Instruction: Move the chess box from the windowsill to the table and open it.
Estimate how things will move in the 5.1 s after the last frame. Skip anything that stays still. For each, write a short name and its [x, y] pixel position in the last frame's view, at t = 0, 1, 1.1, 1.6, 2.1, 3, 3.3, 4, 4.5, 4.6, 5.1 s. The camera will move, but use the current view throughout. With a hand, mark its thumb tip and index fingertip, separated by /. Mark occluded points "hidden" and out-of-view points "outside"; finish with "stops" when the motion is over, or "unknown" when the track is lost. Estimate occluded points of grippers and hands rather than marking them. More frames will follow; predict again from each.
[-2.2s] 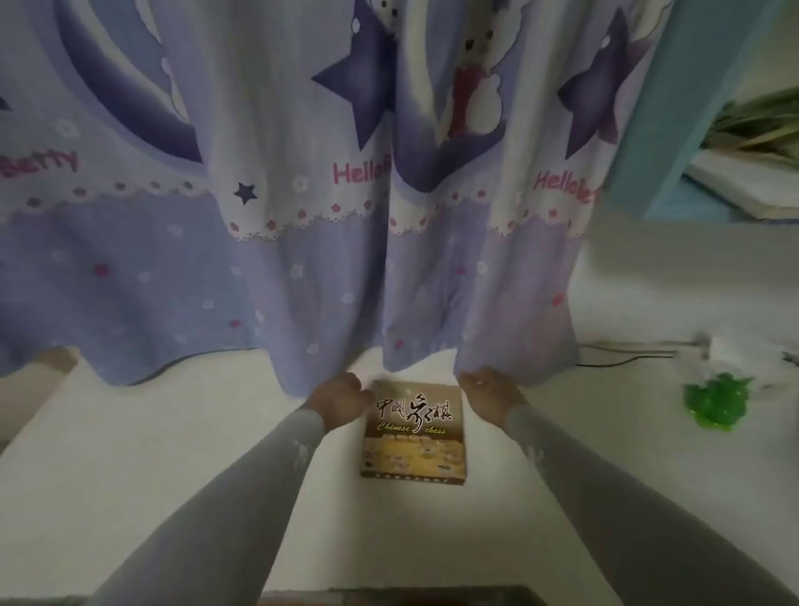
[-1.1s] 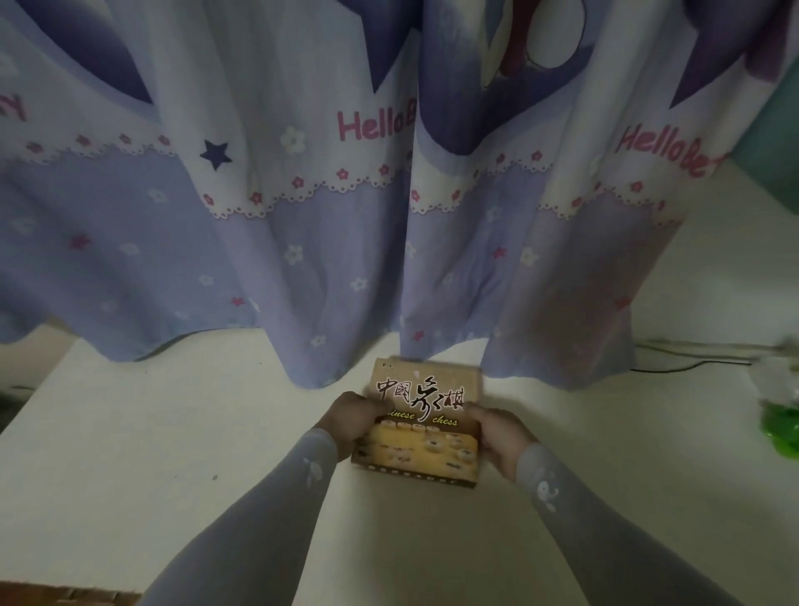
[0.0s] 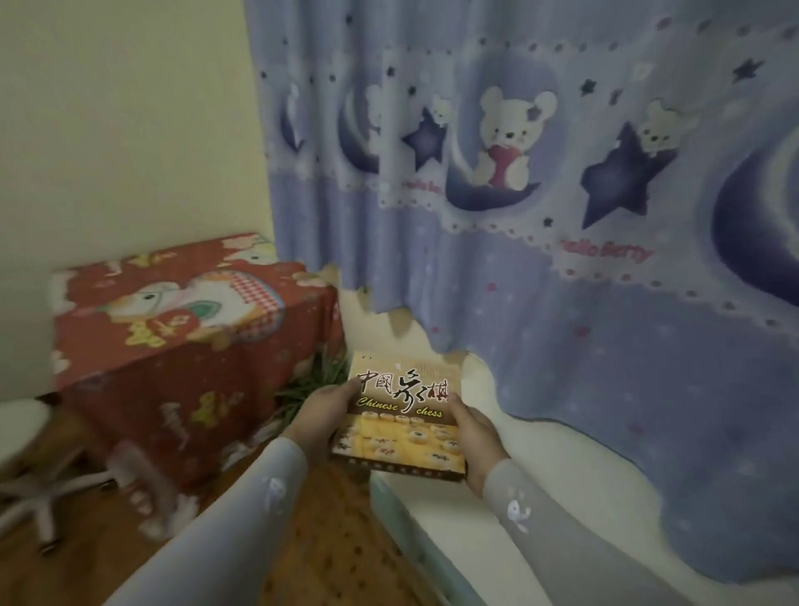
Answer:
Chinese chess box lid: [402, 414] [30, 318] outside outside outside [114, 222] [114, 240] [132, 294] [139, 298] [142, 298] [146, 299]
left hand: [361, 382]/[368, 399] outside outside outside outside [109, 208]/[106, 211] [111, 224]/[119, 231] [127, 282]/[128, 282] [128, 285]/[140, 287] [132, 285]/[142, 285] [139, 288]/[145, 286]
right hand: [448, 393]/[430, 406] [69, 286]/[53, 299] [35, 282]/[26, 297] outside outside [129, 221]/[126, 226] [124, 240]/[126, 246] [138, 299]/[135, 299] [137, 298]/[152, 301] [140, 298]/[154, 301] [144, 297]/[155, 300]

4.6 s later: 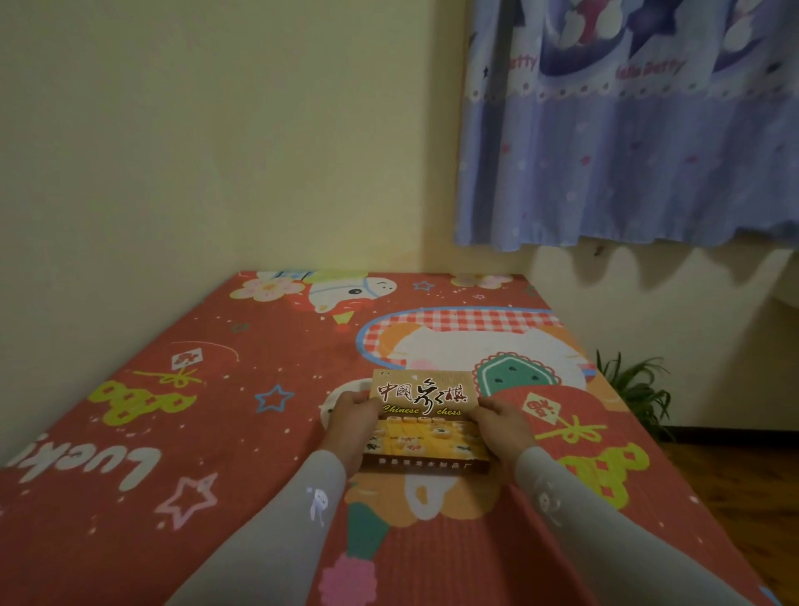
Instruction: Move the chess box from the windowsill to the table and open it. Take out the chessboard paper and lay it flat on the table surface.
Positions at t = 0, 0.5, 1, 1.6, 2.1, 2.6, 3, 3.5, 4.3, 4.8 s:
Chinese chess box lid: [424, 419] [426, 416] [429, 416] [402, 386] [284, 365] [264, 369] stops
white chess box tray: hidden hidden hidden [418, 419] [418, 419] [418, 419] [426, 417] [420, 375] [417, 345] [419, 340]
red-lined chessboard sheet: hidden hidden hidden hidden [423, 401] [423, 401] [423, 401] [418, 367] [414, 333] [420, 332]
left hand: [381, 407]/[380, 399] [382, 409]/[384, 396] [386, 406]/[391, 392] [363, 388]/[374, 385] [245, 363]/[254, 363] [288, 357]/[290, 348] [387, 387]/[387, 396] [385, 363]/[387, 371] [400, 325]/[392, 324] [400, 316]/[411, 321]
right hand: [462, 410]/[467, 402] [471, 401]/[467, 398] [480, 406]/[472, 414] [447, 365]/[446, 371] [321, 367]/[317, 364] [345, 358]/[337, 358] [465, 379]/[484, 380] [442, 367]/[457, 368] [429, 329]/[430, 332] [441, 319]/[435, 335]

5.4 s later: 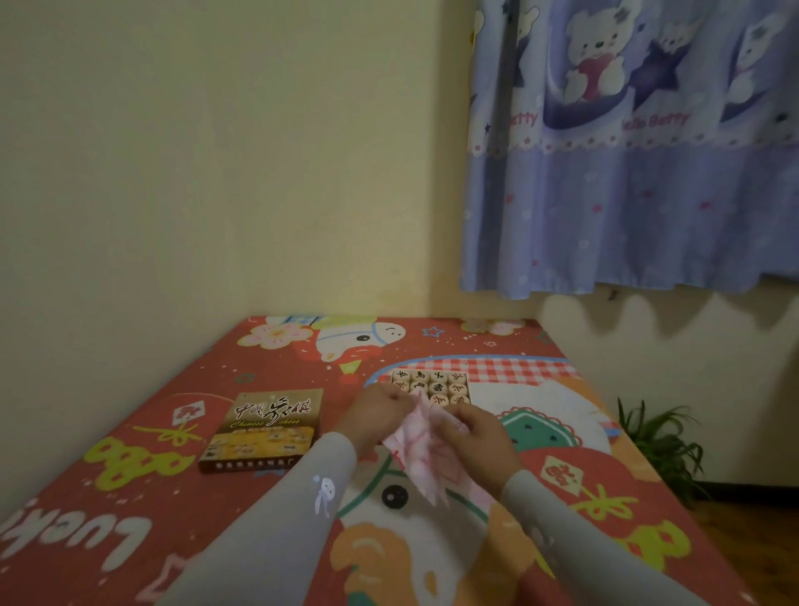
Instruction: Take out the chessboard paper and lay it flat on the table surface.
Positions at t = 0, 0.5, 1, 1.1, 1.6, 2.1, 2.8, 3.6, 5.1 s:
red-lined chessboard sheet: [424, 444] [424, 471] [409, 493] [409, 495] [412, 429] [419, 424] [392, 566] [409, 586] [419, 556]
left hand: [412, 394]/[412, 412] [376, 419]/[380, 419] [317, 444]/[311, 457] [317, 442]/[312, 455] [320, 390]/[312, 404] [324, 380]/[320, 394] [351, 492]/[330, 504] [387, 489]/[375, 489] [378, 465]/[366, 472]
right hand: [437, 417]/[435, 431] [487, 427]/[483, 433] [517, 449]/[518, 476] [521, 446]/[534, 487] [526, 397]/[518, 425] [539, 385]/[523, 381] [501, 475]/[510, 523] [488, 485]/[494, 486] [459, 500]/[457, 471]

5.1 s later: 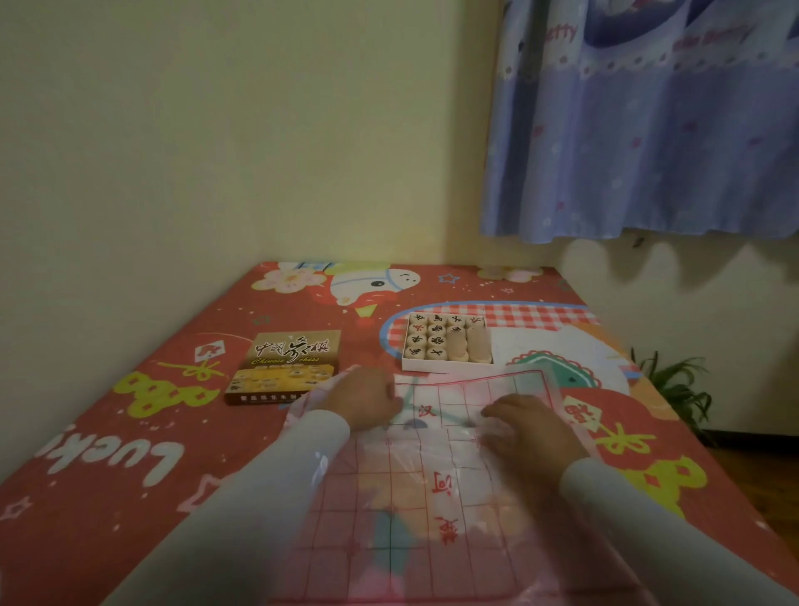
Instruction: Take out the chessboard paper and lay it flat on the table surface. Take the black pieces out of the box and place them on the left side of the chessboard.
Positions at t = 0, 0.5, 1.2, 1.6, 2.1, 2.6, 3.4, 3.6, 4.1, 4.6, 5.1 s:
Chinese chess box lid: [286, 365] [286, 365] [286, 365] [286, 365] [275, 336] stops
red-lined chessboard sheet: [439, 481] [433, 495] [470, 505] [472, 502] [451, 473] [451, 473] [450, 487] [446, 481] stops
left hand: [400, 399]/[388, 405] [410, 454]/[394, 406] [407, 451]/[397, 410] [358, 387]/[347, 370] [315, 357]/[307, 343] [374, 386]/[368, 380] [383, 417]/[377, 391] [383, 412]/[377, 391] [391, 365]/[384, 373] [422, 343]/[419, 346] [422, 341]/[418, 338]
right hand: [480, 432]/[477, 406] [493, 501]/[501, 424] [519, 482]/[532, 423] [508, 449]/[520, 406] [458, 426]/[471, 386] [457, 435]/[471, 395] [506, 437]/[519, 408] [504, 434]/[517, 406] [500, 380]/[512, 369] [471, 350]/[477, 352] [465, 332]/[466, 328]

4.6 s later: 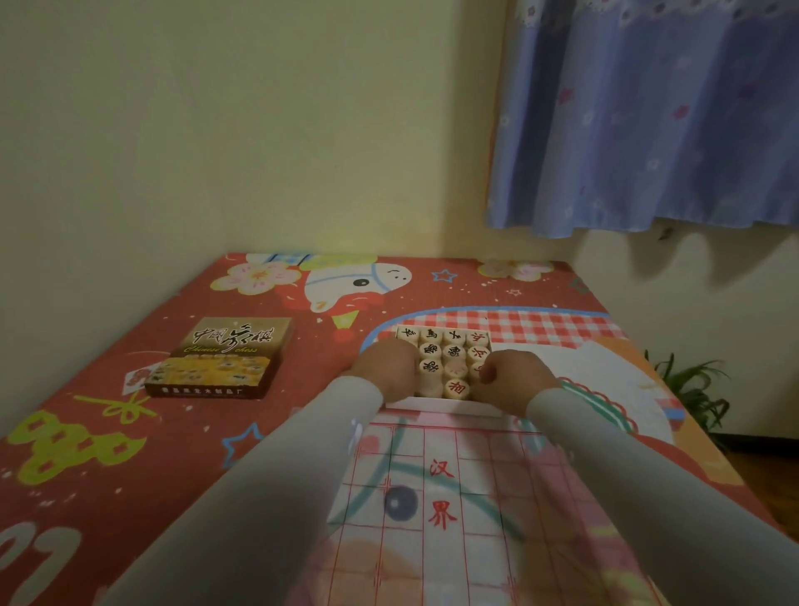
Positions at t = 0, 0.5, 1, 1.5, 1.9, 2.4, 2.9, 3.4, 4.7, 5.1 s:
handful of wooden chess pieces: hidden hidden hidden hidden hidden [444, 353] [450, 350] [443, 338] [410, 445] [406, 469]
left hand: [412, 374]/[408, 377] [412, 373]/[407, 367] [442, 378]/[433, 367] [412, 355]/[415, 338] [409, 361]/[420, 345] [448, 365]/[445, 344] [451, 361]/[446, 336] [440, 330]/[429, 323] [410, 383]/[446, 413] [408, 405]/[446, 422]
right hand: [475, 384]/[483, 387] [468, 364]/[469, 357] [448, 385]/[460, 369] [456, 354]/[458, 340] [455, 366]/[452, 349] [470, 361]/[470, 339] [468, 363]/[471, 341] [464, 348]/[470, 330] [399, 421]/[394, 409] [397, 441]/[395, 397]

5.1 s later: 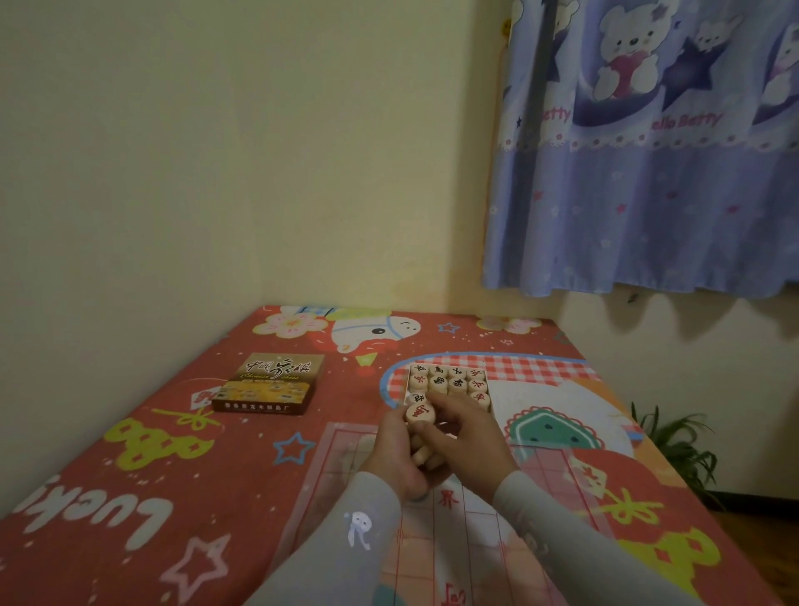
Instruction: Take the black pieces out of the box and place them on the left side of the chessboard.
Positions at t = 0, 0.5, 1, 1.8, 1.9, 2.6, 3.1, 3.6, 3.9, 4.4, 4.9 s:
handful of wooden chess pieces: [422, 450] [430, 453] [459, 467] [485, 476] [482, 477] [477, 480] [482, 481] [485, 484] [489, 485] [472, 492] [442, 463]
round wooden chess piece: [419, 412] [464, 414] [576, 467] hidden hidden hidden [571, 468] stops
round wooden chess piece: hidden hidden hidden hidden hidden [506, 450] [586, 490] [596, 492] [584, 492] stops
round wooden chess piece: hidden hidden hidden hidden hidden hidden hidden hidden hidden [501, 484] [490, 443]
left hand: [424, 404]/[451, 416] [437, 412]/[449, 427] [469, 428]/[478, 450] [504, 439]/[508, 460] [503, 428]/[502, 459] [478, 438]/[493, 457] [484, 443]/[492, 463] [489, 443]/[500, 467] [499, 444]/[510, 466] [478, 443]/[486, 463] [449, 439]/[436, 446]
right hand: [417, 424]/[415, 395] [450, 419]/[455, 396] [573, 469]/[573, 452] [518, 447]/[519, 434] [496, 455]/[500, 438] [501, 456]/[503, 437] [581, 487]/[585, 471] [569, 485]/[573, 477] [496, 506]/[497, 491] [499, 495]/[502, 483] [493, 439]/[489, 434]

